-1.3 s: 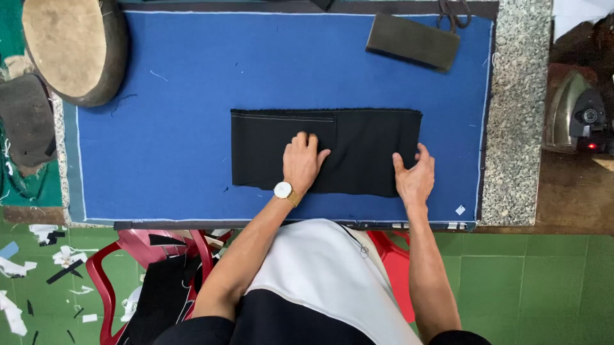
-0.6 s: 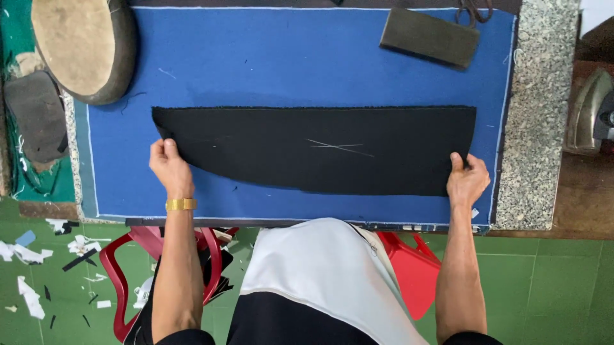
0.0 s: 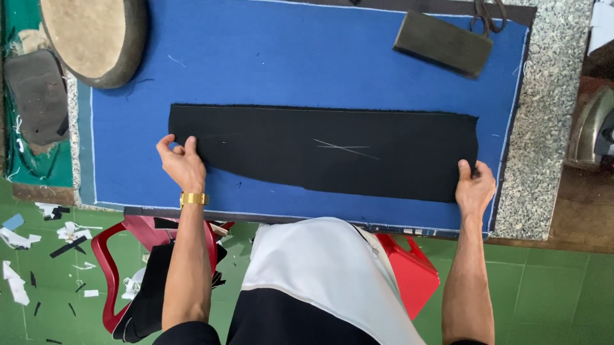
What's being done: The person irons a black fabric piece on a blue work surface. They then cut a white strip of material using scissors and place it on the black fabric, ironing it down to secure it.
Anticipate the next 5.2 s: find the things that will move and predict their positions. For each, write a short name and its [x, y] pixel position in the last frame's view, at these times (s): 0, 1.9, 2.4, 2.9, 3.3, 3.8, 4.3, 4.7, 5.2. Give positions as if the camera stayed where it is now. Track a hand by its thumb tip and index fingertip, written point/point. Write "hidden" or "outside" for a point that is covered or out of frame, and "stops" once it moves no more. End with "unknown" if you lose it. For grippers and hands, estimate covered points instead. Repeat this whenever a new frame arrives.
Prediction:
black fabric panel with chalk cross: [328, 150] hidden [584, 84] [486, 90] [313, 124] [322, 142] [326, 156] [324, 155] [316, 153]
black fabric panel with stitched edge: hidden [322, 146] [74, 61] [86, 84] stops
left hand: [191, 140]/[174, 137] [237, 121]/[235, 116] [74, 106]/[90, 89] [212, 95]/[269, 99] [203, 129]/[211, 126] [215, 133]/[210, 130] [189, 143]/[190, 147] [175, 148]/[157, 143] [262, 138]/[244, 114]

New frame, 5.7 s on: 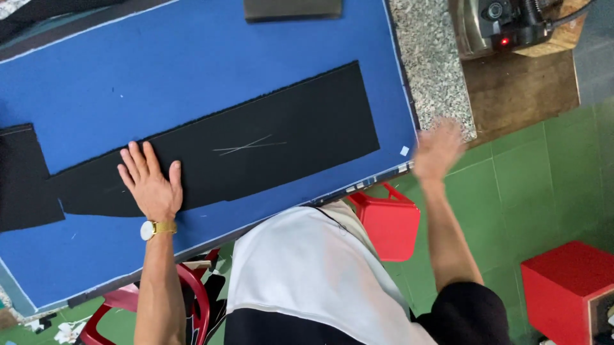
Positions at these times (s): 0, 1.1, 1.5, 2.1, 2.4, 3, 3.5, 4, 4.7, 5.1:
steam iron: [499, 24] [489, 17] [495, 24] [356, 128] [229, 175] [230, 160] [362, 126] [249, 166] [99, 197] [191, 213]
left hand: [179, 162]/[147, 142] [171, 166]/[139, 153] [167, 165]/[138, 154] [166, 167]/[135, 156] [155, 174]/[130, 161] [150, 188]/[129, 174] [153, 189]/[130, 175] [149, 194]/[128, 180] [95, 241]/[86, 241] [90, 236]/[77, 236]
right hand: [422, 130]/[443, 119] [500, 6]/outside outside [341, 111]/[363, 95] [202, 174]/[222, 153] [211, 142]/[238, 130] [358, 85]/[379, 96] [232, 143]/[258, 141] [57, 201]/[84, 174] [175, 221]/[195, 196]

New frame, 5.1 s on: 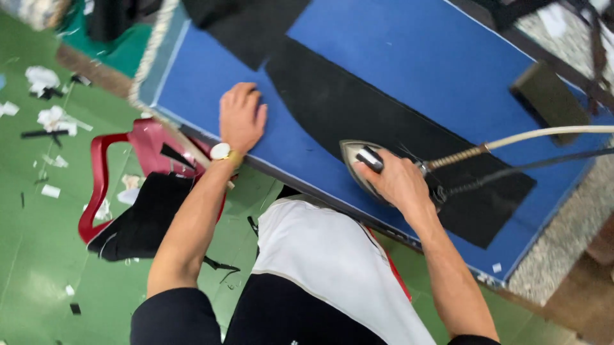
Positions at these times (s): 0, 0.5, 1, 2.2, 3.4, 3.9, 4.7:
steam iron: [379, 172] [514, 234] [408, 161] [426, 180] [355, 109] [371, 135] [491, 209]
right hand: [361, 165]/[378, 161] [542, 204]/[538, 226] [398, 141]/[415, 155] [437, 152]/[450, 173] [343, 84]/[368, 93] [356, 117]/[384, 126] [512, 180]/[513, 199]

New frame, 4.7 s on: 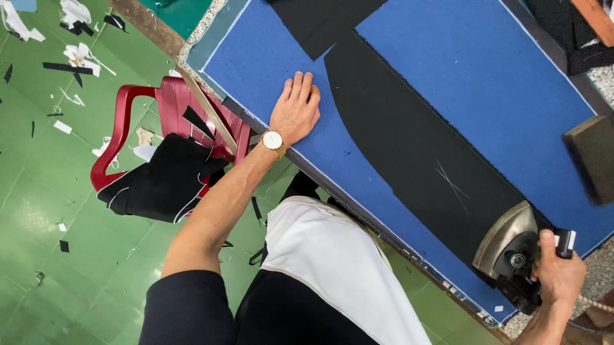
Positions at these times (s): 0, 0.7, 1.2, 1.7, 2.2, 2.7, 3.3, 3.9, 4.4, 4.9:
steam iron: [514, 254] [413, 127] [388, 116] [498, 239] [540, 282] [460, 183] [505, 207] [592, 272] [600, 263] [597, 258]
left hand: [319, 105]/[315, 87] [314, 100]/[315, 87] [315, 99]/[316, 88] [319, 98]/[321, 88] [322, 98]/[323, 88] [316, 98]/[316, 88] [314, 99]/[316, 88] [381, 88]/[382, 82] outside outside
right hand: [545, 232]/[540, 249] [395, 101]/[411, 114] [361, 97]/[371, 106] [519, 225]/[516, 237] [561, 264]/[555, 280] [434, 162]/[440, 165] [508, 174]/[501, 183] outside/[600, 260] outside/[612, 265] outside/[606, 255]

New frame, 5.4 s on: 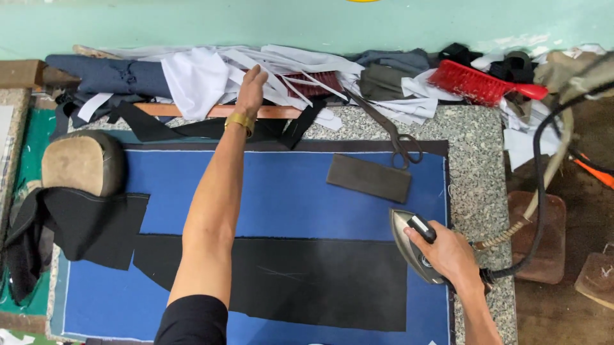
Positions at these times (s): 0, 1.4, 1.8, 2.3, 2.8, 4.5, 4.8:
long white strips of material: hidden [213, 230] [239, 263] [263, 255] [282, 245] outside [123, 279]
left hand: [264, 73]/[258, 64] [240, 257]/[220, 229] [234, 320]/[242, 309] outside outside outside [138, 265]/[131, 241]
right hand: [408, 230]/[423, 238] [407, 231]/[426, 217] [291, 253]/[272, 255] [281, 222]/[260, 223] [314, 211]/[307, 200] [401, 154]/[400, 141] [404, 157]/[404, 142]

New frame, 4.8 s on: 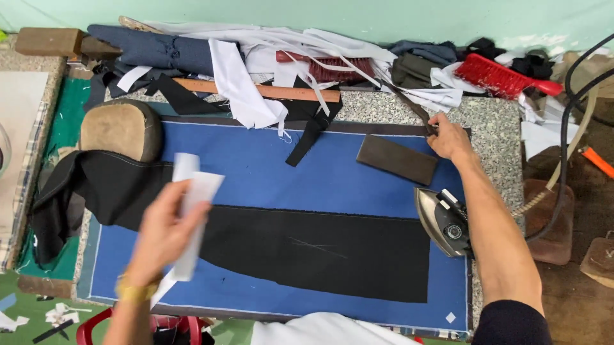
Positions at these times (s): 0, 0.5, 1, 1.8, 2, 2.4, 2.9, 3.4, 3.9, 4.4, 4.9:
large tailor's scissors: [420, 113] [406, 195] [341, 282] [382, 300] [402, 272] [426, 252] [429, 233] [399, 236] [370, 238] [369, 236] [363, 236]
long white strips of material: [190, 220] [239, 237] [246, 278] [278, 288] [289, 253] [278, 254] [296, 242] [280, 188] [248, 213] [247, 216] [256, 206]
left hand: [203, 208]/[197, 187] [277, 223]/[284, 216] [294, 252]/[291, 259] [358, 268]/[351, 271] [372, 221]/[368, 219] [363, 271]/[378, 261] [322, 256]/[328, 237] [316, 257]/[321, 250] [312, 255]/[316, 252] [312, 258]/[311, 254] [310, 256]/[309, 258]
right hand: [432, 138]/[432, 124] [399, 238]/[397, 212] [347, 335]/[340, 285] [368, 338]/[377, 303] [385, 307]/[394, 283] [387, 288]/[403, 266] [377, 269]/[397, 252] [351, 258]/[367, 249] [330, 269]/[346, 255] [334, 270]/[348, 254] [329, 270]/[344, 252]

